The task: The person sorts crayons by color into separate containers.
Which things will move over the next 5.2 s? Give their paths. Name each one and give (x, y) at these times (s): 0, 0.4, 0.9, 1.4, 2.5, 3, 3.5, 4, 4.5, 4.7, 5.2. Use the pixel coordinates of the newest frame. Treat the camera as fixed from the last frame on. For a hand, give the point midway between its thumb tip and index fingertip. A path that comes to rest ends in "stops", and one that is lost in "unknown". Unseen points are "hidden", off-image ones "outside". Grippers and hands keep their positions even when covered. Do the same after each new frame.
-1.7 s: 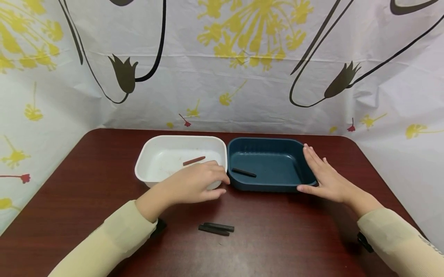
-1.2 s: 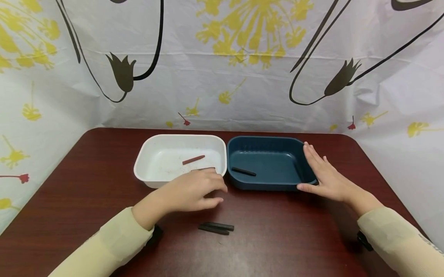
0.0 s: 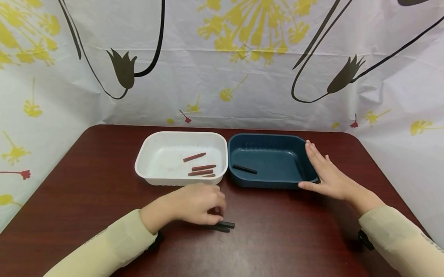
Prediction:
black crayon: (222, 223) (222, 223) (222, 223) (222, 223) (222, 223) (223, 220) (227, 216) (232, 209) (239, 201) (242, 198) (249, 187)
left hand: (224, 218) (223, 223) (221, 225) (223, 225) (222, 223) (224, 220) (227, 216) (233, 210) (239, 201) (243, 198) (251, 188)

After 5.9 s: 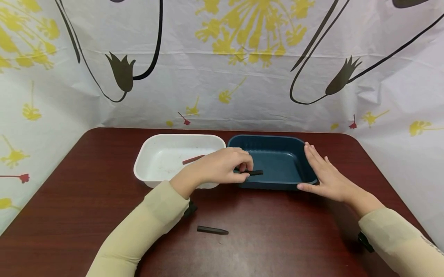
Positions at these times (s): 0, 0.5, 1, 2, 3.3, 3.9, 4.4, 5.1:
black crayon: (250, 173) (249, 164) (243, 175) stops
left hand: (253, 174) (252, 166) (252, 162) (241, 169) (235, 182) (232, 188) (230, 196) (227, 211)

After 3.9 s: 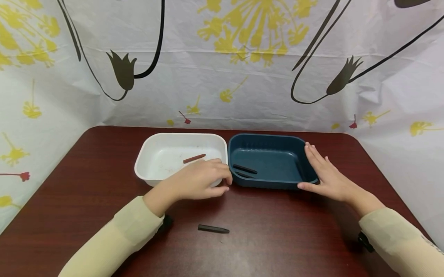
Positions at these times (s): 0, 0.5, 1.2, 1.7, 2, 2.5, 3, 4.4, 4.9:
left hand: (233, 187) (230, 195) (227, 210) (222, 217) (218, 223) (215, 231) (213, 231) stops

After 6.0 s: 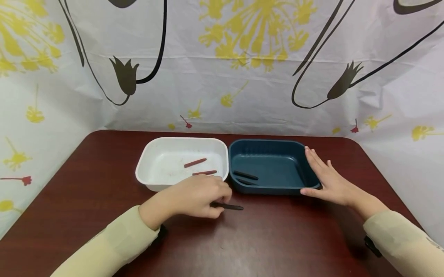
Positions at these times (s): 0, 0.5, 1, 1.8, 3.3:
black crayon: (228, 206) (237, 193) (246, 182) (250, 165) (246, 179)
left hand: (225, 209) (236, 195) (244, 183) (251, 169) (222, 163)

